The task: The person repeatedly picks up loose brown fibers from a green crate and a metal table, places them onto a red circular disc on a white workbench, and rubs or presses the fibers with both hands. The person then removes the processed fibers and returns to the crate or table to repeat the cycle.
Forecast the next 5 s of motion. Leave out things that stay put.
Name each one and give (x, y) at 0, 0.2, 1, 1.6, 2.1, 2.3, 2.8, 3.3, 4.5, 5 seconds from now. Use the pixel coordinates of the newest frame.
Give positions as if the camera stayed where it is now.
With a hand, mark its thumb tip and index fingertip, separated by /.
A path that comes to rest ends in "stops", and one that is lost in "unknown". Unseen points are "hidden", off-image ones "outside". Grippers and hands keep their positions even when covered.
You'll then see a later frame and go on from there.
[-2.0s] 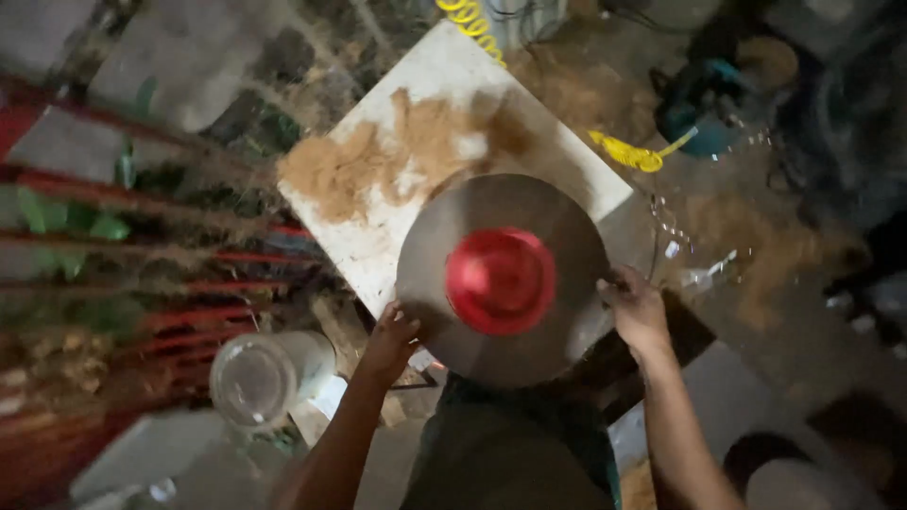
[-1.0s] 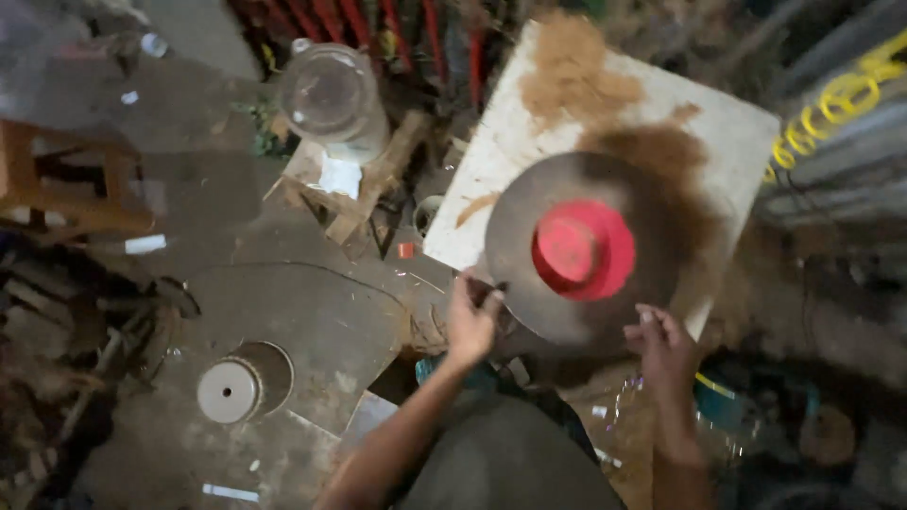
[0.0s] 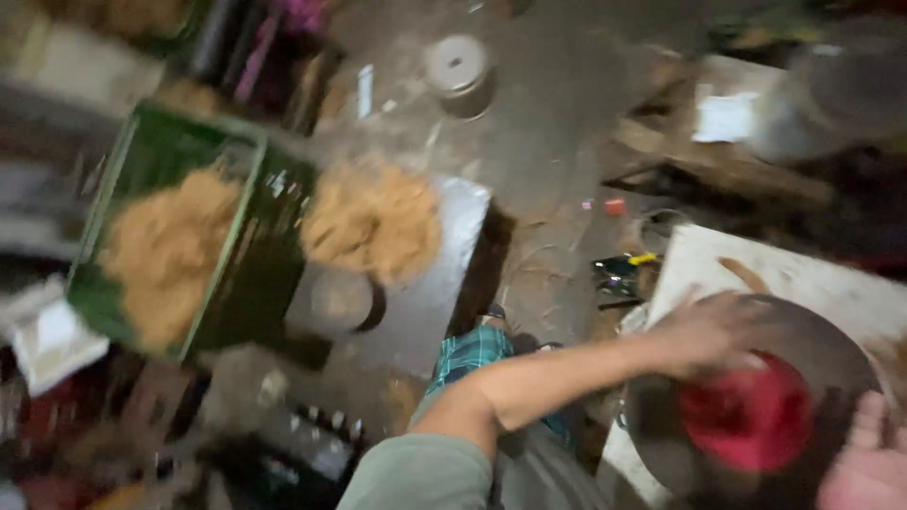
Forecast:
handful of brown coconut fibers: hidden hidden (398, 193) (403, 204) (632, 258) (778, 364) (856, 499) (789, 427) (764, 432) (773, 443)
left hand: (760, 371)/(785, 331) (535, 296)/(534, 269) (394, 238)/(384, 213) (388, 231)/(395, 216) (389, 245)/(387, 223) (461, 251)/(456, 229) (863, 501)/(855, 457) (774, 372)/(767, 363) (760, 389)/(754, 384) (724, 454)/(804, 432)
right hand: (874, 396)/(894, 435) (699, 283)/(699, 268) (401, 233)/(411, 211) (428, 226)/(429, 217) (669, 276)/(678, 275) (810, 413)/(845, 401) (827, 485)/outside (849, 508)/(832, 505) (850, 491)/(823, 485) (840, 470)/(813, 460)

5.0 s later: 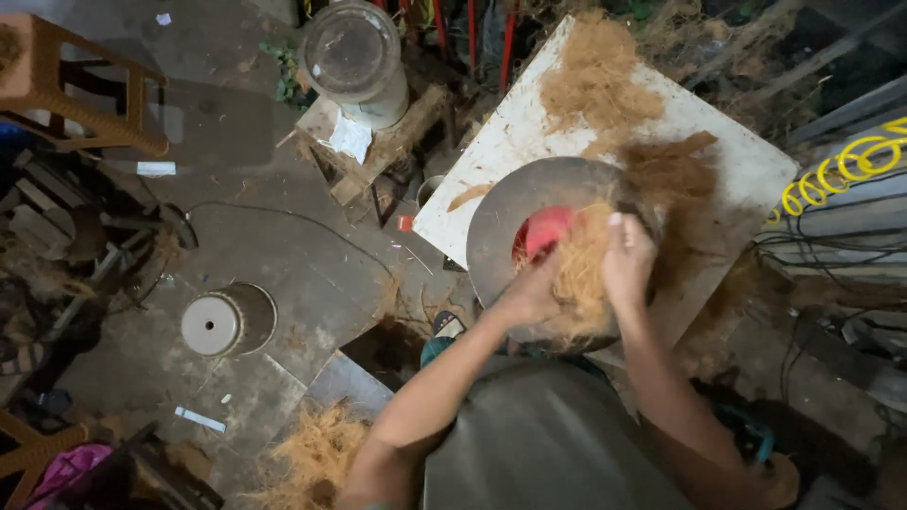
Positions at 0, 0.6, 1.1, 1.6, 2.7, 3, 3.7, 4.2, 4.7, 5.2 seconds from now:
handful of brown coconut fibers: (584, 266) (570, 268) (565, 251) (601, 221) (567, 244) (574, 262) (584, 260) (581, 256) (591, 264) (582, 253)
left hand: (578, 320)/(577, 249) (577, 269)/(574, 249) (565, 237)/(548, 209) (582, 248)/(565, 211) (514, 259)/(510, 234) (537, 258)/(532, 231) (525, 241)/(510, 222) (529, 234)/(514, 227) (548, 250)/(547, 253) (579, 263)/(560, 227)
right hand: (618, 222)/(609, 234) (582, 243)/(582, 240) (568, 253)/(574, 248) (647, 211)/(645, 208) (669, 218)/(673, 212) (623, 232)/(619, 228) (684, 221)/(688, 227) (667, 224)/(664, 221) (614, 245)/(623, 224) (600, 239)/(607, 220)

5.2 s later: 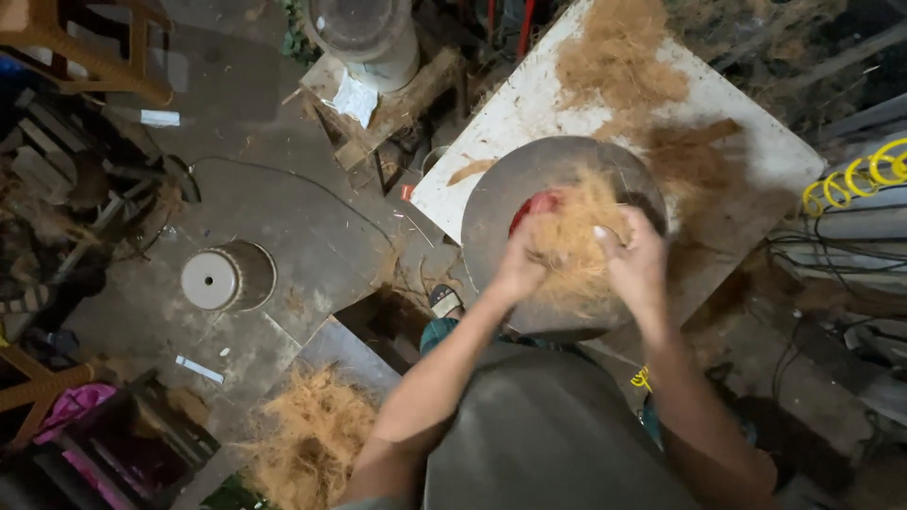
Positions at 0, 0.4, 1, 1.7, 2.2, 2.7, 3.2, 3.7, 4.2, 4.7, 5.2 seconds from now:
left hand: (574, 253)/(558, 214) (516, 233)/(506, 211) (513, 229)/(494, 208) (501, 219)/(502, 220) (525, 216)/(525, 210) (541, 231)/(537, 222) (530, 237)/(520, 210) (579, 242)/(554, 209) (579, 274)/(566, 233) (570, 245)/(549, 204) (587, 259)/(583, 220)
right hand: (599, 230)/(609, 211) (680, 254)/(696, 239) (670, 220)/(676, 215) (659, 228)/(664, 222) (626, 225)/(643, 207) (648, 241)/(665, 206) (626, 235)/(634, 221) (593, 238)/(597, 222) (618, 232)/(620, 233) (573, 252)/(576, 244) (593, 245)/(593, 236)

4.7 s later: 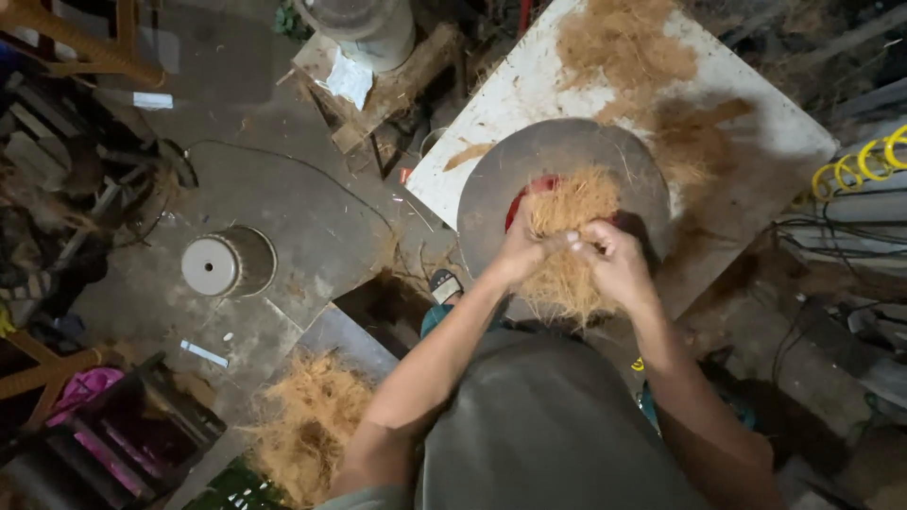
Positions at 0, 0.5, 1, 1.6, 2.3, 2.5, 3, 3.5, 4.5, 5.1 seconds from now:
handful of brown coconut fibers: (571, 241) (577, 240) (577, 241) (587, 219) (597, 209) (594, 227) (591, 221) (582, 245) (584, 231) (589, 220)
left hand: (569, 234)/(549, 192) (586, 249)/(583, 209) (580, 249)/(571, 185) (553, 215)/(548, 200) (611, 197)/(586, 180) (561, 216)/(560, 214) (533, 210)/(532, 205) (550, 210)/(547, 218) (552, 232)/(553, 210) (613, 230)/(578, 169)
right hand: (572, 241)/(576, 233) (593, 234)/(593, 224) (591, 230)/(589, 234) (649, 222)/(645, 225) (583, 243)/(608, 203) (624, 215)/(642, 198) (680, 200)/(682, 198) (603, 228)/(608, 223) (630, 201)/(644, 183) (622, 199)/(620, 185)

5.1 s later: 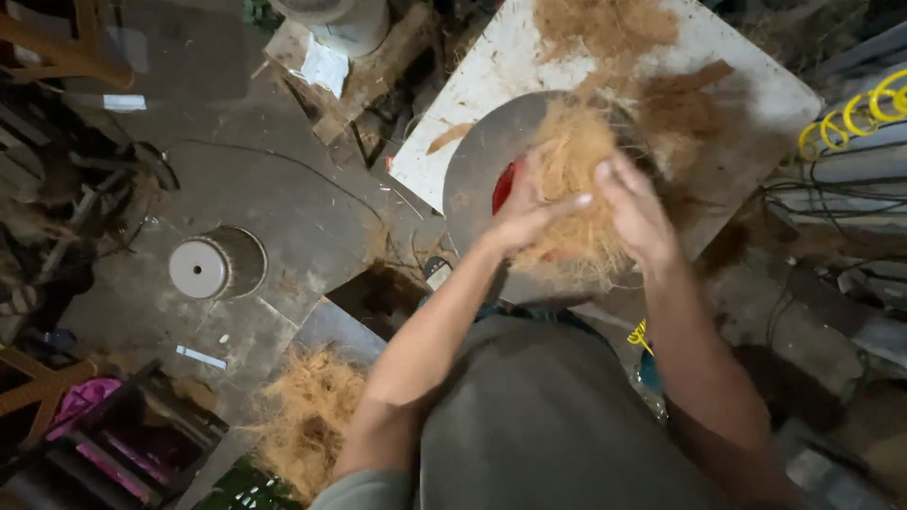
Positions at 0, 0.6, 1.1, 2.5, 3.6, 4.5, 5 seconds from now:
handful of brown coconut fibers: (574, 191) (523, 183) (499, 178) (600, 285) (561, 212) (537, 219) (571, 204)
small coarse fiber strand: hidden hidden (640, 216) (721, 196) hidden hidden hidden
left hand: (598, 199)/(560, 140) (505, 170)/(499, 150) (478, 185)/(466, 154) (613, 266)/(641, 219) (540, 196)/(534, 159) (538, 179)/(535, 178) (501, 178)/(509, 175)
right hand: (606, 167)/(604, 153) (568, 250)/(572, 222) (682, 213)/(680, 190) (773, 168)/(801, 150) outside (536, 212)/(546, 205) (648, 163)/(647, 164)

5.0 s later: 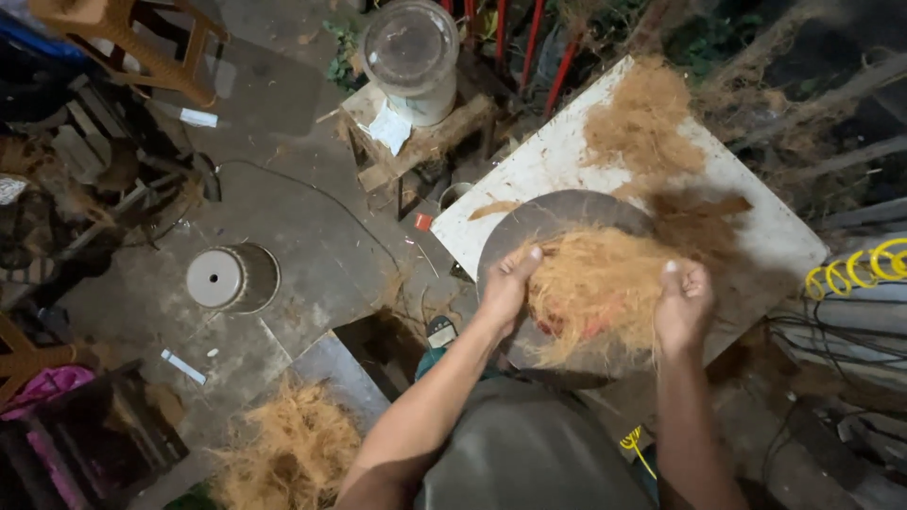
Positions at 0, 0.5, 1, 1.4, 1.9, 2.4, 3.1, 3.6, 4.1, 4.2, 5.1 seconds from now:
handful of brown coconut fibers: (598, 288) (599, 276) (603, 277) (600, 307) (607, 288) (609, 293) (587, 315) (599, 315) (581, 315) (583, 311) (607, 303)
left hand: (541, 252)/(547, 251) (545, 242)/(533, 230) (535, 241)/(539, 253) (570, 271)/(573, 270) (510, 244)/(504, 269) (554, 265)/(555, 264) (599, 294)/(593, 269) (621, 297)/(607, 258) (605, 276)/(587, 254) (585, 273)/(569, 255) (604, 276)/(591, 246)
right hand: (672, 267)/(671, 267) (696, 261)/(689, 263) (665, 270)/(663, 269) (645, 276)/(641, 277) (726, 271)/(718, 286) (670, 283)/(674, 278) (603, 289)/(602, 284) (612, 294)/(618, 281) (597, 299)/(594, 290) (640, 288)/(642, 283) (610, 302)/(619, 287)

